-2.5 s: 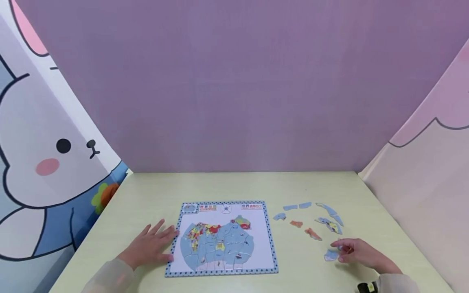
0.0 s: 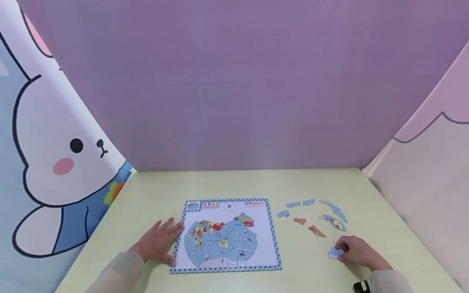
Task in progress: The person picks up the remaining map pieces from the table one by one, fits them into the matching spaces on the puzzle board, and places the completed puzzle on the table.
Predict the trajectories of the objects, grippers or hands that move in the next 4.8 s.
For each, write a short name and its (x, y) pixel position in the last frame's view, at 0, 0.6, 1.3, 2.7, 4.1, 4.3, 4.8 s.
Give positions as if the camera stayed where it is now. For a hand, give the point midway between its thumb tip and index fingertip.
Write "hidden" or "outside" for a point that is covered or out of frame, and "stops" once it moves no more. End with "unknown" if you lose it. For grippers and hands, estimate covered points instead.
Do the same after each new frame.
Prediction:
plain light blue puzzle piece: (335, 253) (333, 252) (329, 245) (306, 248) (266, 250) (263, 252) (258, 255)
right hand: (336, 255) (336, 253) (334, 248) (308, 246) (269, 247) (266, 249) (261, 252)

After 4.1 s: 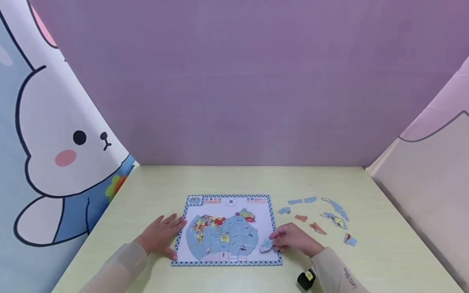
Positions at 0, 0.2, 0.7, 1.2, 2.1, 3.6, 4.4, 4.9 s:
plain light blue puzzle piece: (267, 246) (263, 248) (259, 251) (256, 253) stops
right hand: (270, 243) (266, 245) (262, 248) (258, 250) (257, 254) stops

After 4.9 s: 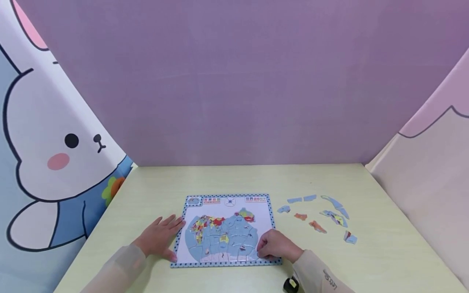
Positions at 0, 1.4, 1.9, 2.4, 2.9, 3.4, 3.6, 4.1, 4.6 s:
right hand: (256, 255) (268, 247) (285, 243) (303, 238) (322, 236) (341, 238) (347, 238) (354, 236) (354, 237)

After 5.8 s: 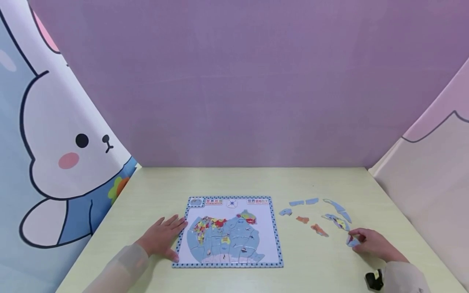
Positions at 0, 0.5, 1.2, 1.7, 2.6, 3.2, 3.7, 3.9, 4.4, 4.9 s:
blue puzzle piece with red strip: (353, 241) (353, 240) (351, 241) (350, 243) (339, 237) (325, 238) (313, 237) (309, 237) (297, 236) (285, 237)
right hand: (350, 242) (348, 241) (349, 241) (349, 240) (341, 236) (327, 237) (313, 234) (309, 234) (296, 234) (283, 234)

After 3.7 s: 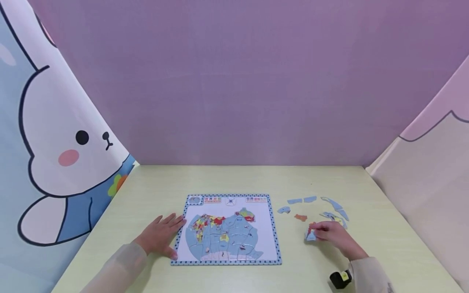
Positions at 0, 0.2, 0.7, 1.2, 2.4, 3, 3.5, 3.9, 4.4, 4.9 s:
blue puzzle piece with red strip: (311, 234) (307, 235) (295, 234) (283, 235) (265, 239) (263, 241) (261, 243) stops
right hand: (311, 231) (307, 232) (294, 232) (282, 232) (265, 236) (262, 240) (262, 241) stops

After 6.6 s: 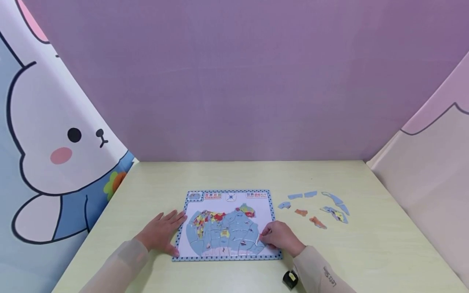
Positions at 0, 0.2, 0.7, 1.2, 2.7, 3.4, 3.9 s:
right hand: (259, 240) (259, 240) (259, 239) (262, 233) (294, 218) (304, 215) (313, 213)

